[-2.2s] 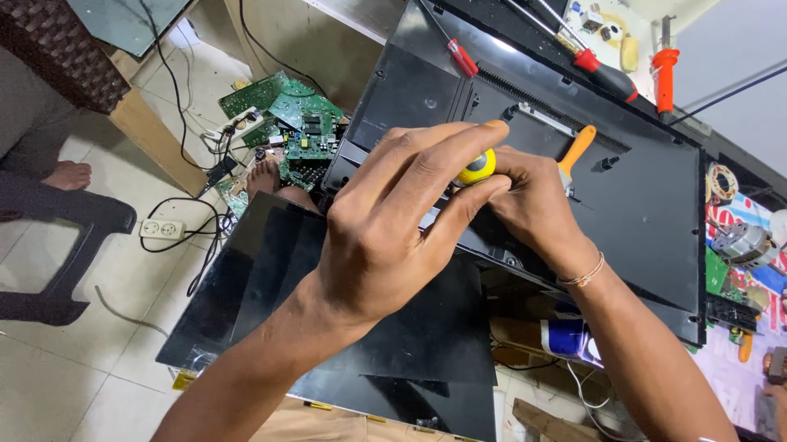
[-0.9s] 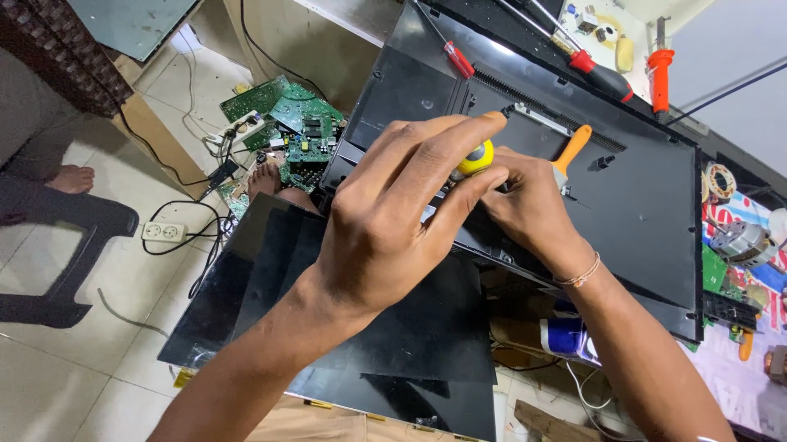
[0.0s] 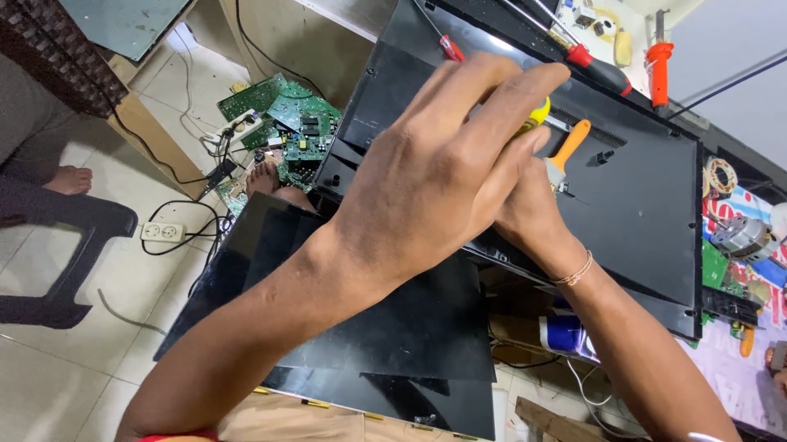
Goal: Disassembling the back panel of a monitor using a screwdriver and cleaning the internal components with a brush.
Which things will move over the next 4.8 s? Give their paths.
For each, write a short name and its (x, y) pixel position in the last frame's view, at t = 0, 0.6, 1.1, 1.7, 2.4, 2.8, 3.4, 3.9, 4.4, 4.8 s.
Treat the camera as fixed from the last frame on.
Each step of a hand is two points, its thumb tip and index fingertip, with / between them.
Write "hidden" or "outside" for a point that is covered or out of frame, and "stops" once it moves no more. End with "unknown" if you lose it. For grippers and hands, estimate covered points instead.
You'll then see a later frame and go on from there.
yellow and black screwdriver: (535, 115) (536, 106) (530, 99) (524, 95) (535, 95) (540, 119) hidden hidden hidden hidden
left hand: (535, 135)/(563, 73) (535, 130)/(564, 69) (537, 112)/(559, 59) (529, 98)/(556, 52) (525, 109)/(568, 67) (542, 128)/(568, 94) (549, 119)/(568, 81) (556, 124)/(565, 108) (549, 104)/(572, 67) (557, 117)/(573, 75)
right hand: (469, 187)/(484, 190) (471, 189)/(486, 192) (471, 191)/(485, 191) (470, 190)/(485, 190) (466, 186)/(481, 178) (465, 175)/(477, 169) (464, 178)/(471, 174) (458, 181)/(464, 177) (457, 186)/(463, 182) (457, 188)/(462, 184)

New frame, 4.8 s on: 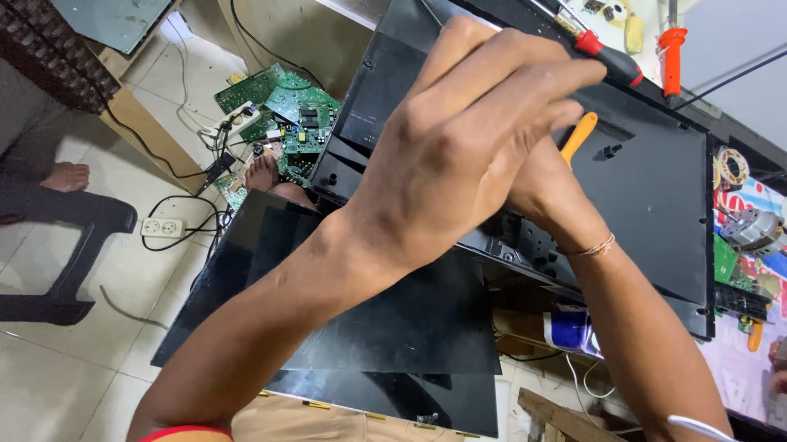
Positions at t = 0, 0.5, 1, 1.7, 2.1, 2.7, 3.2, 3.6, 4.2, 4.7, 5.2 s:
yellow and black screwdriver: hidden (525, 64) (512, 52) (520, 58) (576, 51) stops
small red screwdriver: (433, 15) (433, 15) (433, 15) (433, 15) (454, 32) outside (523, 63) (529, 74) (529, 78) (508, 96) (501, 98)
dark plastic screen sheet: (391, 314) (391, 314) (391, 314) (391, 314) (391, 314) (390, 313) (383, 307) (368, 330) (366, 327) (362, 325) (375, 342)
left hand: (574, 112)/(593, 67) (551, 91)/(606, 44) (514, 73)/outside (471, 81)/(470, 65) (483, 171)/(492, 163) (406, 278)/(386, 271) (413, 259)/(408, 252) (395, 277)/(384, 274) (395, 277)/(380, 274) (414, 277)/(398, 273) (462, 337)/(483, 318)
right hand: (463, 181)/(468, 177) (459, 189)/(465, 182) (452, 186)/(456, 177) (549, 105)/(550, 97) (463, 48)/(479, 32) (503, 19)/(505, 14) (516, 78)/(522, 75) (522, 90)/(528, 85) (519, 92)/(519, 83) (499, 103)/(497, 101) (494, 113)/(490, 110)

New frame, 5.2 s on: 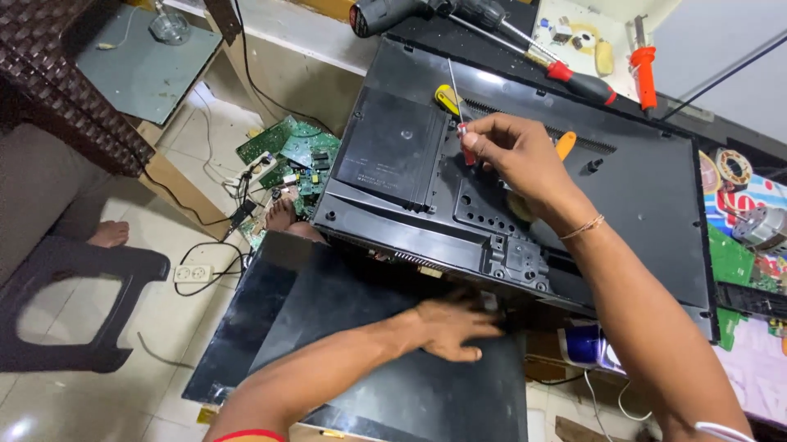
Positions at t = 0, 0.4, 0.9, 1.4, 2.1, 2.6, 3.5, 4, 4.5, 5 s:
small red screwdriver: (464, 133) (456, 135) (464, 129) (481, 146) (450, 164) (470, 148) (463, 155) (460, 155) (461, 155) (461, 190)
dark plastic screen sheet: (387, 368) (376, 376) (345, 347) (353, 331) stops
left hand: (475, 357)/(495, 337) (461, 389)/(490, 368) (401, 323)/(424, 306) (413, 287)/(398, 254) (448, 172)/(457, 150) (474, 170)/(485, 125) (466, 165)/(466, 136) (463, 167)/(463, 138) (463, 168)/(463, 137) (460, 165)/(483, 135)
right hand: (465, 144)/(461, 142) (459, 145)/(453, 146) (467, 137)/(460, 136) (484, 161)/(475, 151) (490, 216)/(471, 235) (462, 192)/(466, 191) (452, 197)/(451, 192) (450, 196)/(449, 190) (451, 197)/(449, 194) (464, 192)/(458, 185)

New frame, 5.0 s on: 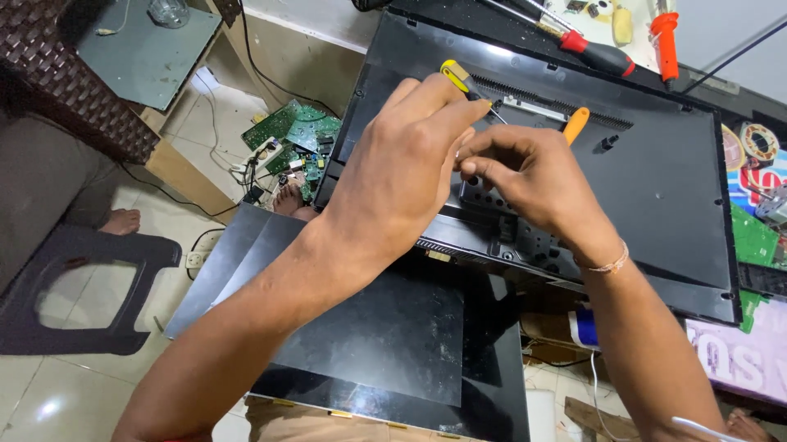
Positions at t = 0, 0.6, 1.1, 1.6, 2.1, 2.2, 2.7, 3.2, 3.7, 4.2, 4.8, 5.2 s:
small red screwdriver: (462, 166) (463, 176) (470, 179) (477, 182) (481, 130) (483, 135) (485, 143) (480, 141) (475, 139) (471, 146) (474, 134) (475, 135)
left hand: (462, 138)/(487, 105) (467, 151)/(502, 126) (483, 138)/(493, 113) (471, 170)/(523, 139) (486, 144)/(492, 116) (481, 146)/(498, 121) (485, 144)/(504, 119) (481, 143)/(515, 109) (489, 141)/(513, 120) (492, 141)/(516, 111) (503, 140)/(510, 112) (479, 143)/(521, 114)
right hand: (469, 169)/(463, 162) (469, 170)/(464, 164) (465, 172)/(463, 165) (471, 177)/(470, 173) (471, 171)/(462, 165) (469, 176)/(462, 167) (470, 171)/(467, 168) (474, 172)/(469, 171) (469, 167)/(463, 166) (471, 166)/(466, 163) (474, 168)/(479, 179) (467, 171)/(462, 164)

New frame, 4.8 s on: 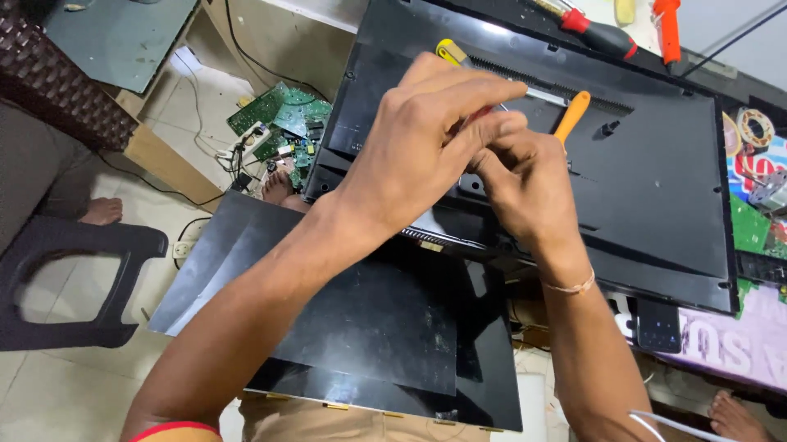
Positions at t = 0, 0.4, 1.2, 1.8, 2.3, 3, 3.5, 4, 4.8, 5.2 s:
small red screwdriver: (475, 118) (476, 119) (478, 121) (473, 128) (460, 135) hidden hidden hidden (507, 29) (509, 6)
left hand: (507, 124)/(515, 94) (481, 127)/(527, 96) (496, 124)/(516, 95) (501, 124)/(524, 104) (480, 127)/(507, 94) (472, 126)/(513, 82) (488, 132)/(526, 105) (488, 133)/(515, 115) (533, 51)/(563, 5) (516, 17)/outside
right hand: (473, 154)/(478, 166) (466, 158)/(461, 150) (473, 161)/(468, 167) (472, 161)/(470, 170) (466, 166)/(465, 162) (463, 172)/(458, 160) (468, 177)/(466, 158) (462, 178)/(456, 159) (486, 109)/(487, 99) (489, 60)/(485, 48)

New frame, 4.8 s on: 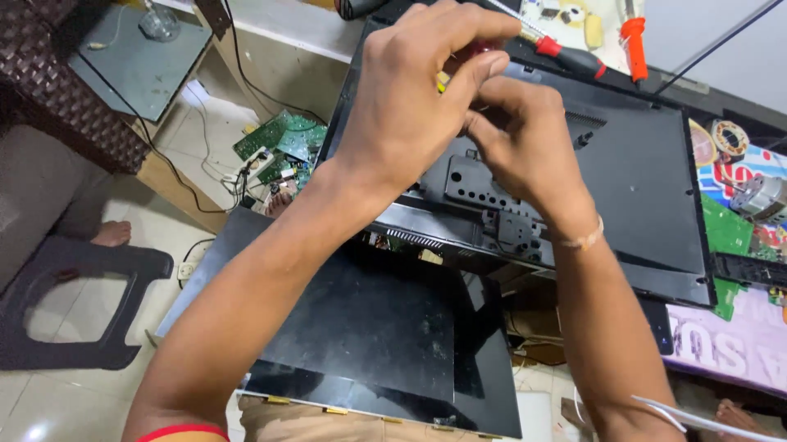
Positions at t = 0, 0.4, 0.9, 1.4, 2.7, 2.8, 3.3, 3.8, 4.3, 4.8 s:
small red screwdriver: (475, 52) (480, 34) (473, 31) (471, 32) (463, 35) (466, 33) hidden hidden hidden hidden
left hand: (495, 69)/(514, 30) (484, 42)/(498, 15) (476, 39)/(489, 12) (474, 38)/(487, 16) (473, 41)/(484, 18) (474, 39)/(484, 18) (477, 37)/(490, 21) (486, 31)/(492, 19) (467, 31)/outside (462, 33)/(480, 5)
right hand: (464, 121)/(465, 113) (468, 80)/(463, 69) (464, 78)/(457, 74) (461, 79)/(455, 73) (459, 81)/(455, 77) (459, 80)/(455, 77) (457, 81)/(456, 82) (458, 80)/(463, 86) (465, 87)/(456, 71) (460, 89)/(451, 76)

